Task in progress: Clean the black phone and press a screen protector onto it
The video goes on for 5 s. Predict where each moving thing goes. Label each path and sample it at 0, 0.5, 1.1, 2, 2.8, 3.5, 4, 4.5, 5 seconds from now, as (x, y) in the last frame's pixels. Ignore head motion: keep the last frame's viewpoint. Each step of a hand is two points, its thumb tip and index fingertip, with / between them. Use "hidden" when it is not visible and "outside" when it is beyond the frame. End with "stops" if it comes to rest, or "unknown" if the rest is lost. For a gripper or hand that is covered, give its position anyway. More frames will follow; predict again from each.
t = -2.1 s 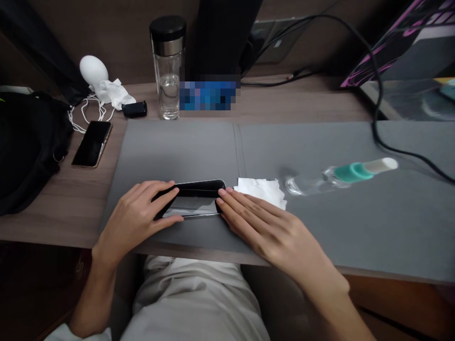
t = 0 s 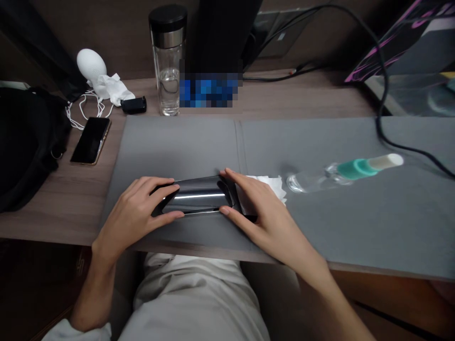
white tissue: (266, 188) (266, 188) (266, 188) (266, 188) (266, 188) (266, 188) (266, 188) (254, 193) (216, 190)
clear screen protector: (197, 194) (198, 194) (199, 194) (199, 195) (199, 195) (198, 195) (194, 197) (183, 202) (183, 202)
left hand: (181, 214)/(178, 188) (182, 216)/(180, 188) (179, 214)/(183, 194) (180, 214)/(184, 195) (180, 213)/(184, 195) (180, 216)/(183, 194) (180, 219)/(181, 193) (180, 219)/(180, 185) (179, 211)/(174, 169)
right hand: (222, 207)/(224, 170) (222, 208)/(222, 175) (222, 209)/(220, 176) (221, 210)/(218, 184) (221, 210)/(218, 181) (220, 211)/(219, 186) (229, 210)/(230, 182) (256, 209)/(243, 195) (210, 206)/(200, 182)

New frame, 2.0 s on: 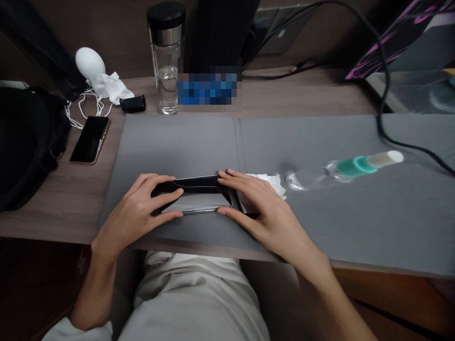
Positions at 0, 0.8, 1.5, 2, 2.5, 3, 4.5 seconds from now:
white tissue: (267, 186) (267, 186) (267, 186) (267, 186) (255, 187) (218, 181) (198, 188)
clear screen protector: (197, 193) (197, 193) (196, 193) (192, 195) (181, 201) stops
left hand: (179, 212)/(183, 193) (179, 212)/(183, 194) (179, 215)/(182, 192) (179, 217)/(180, 192) (179, 218)/(179, 184) (178, 210)/(173, 168) (170, 192)/(171, 166)
right hand: (220, 208)/(217, 182) (220, 208)/(217, 180) (219, 209)/(218, 184) (228, 209)/(228, 180) (255, 207)/(242, 193) (209, 204)/(198, 181) (188, 211)/(177, 191)

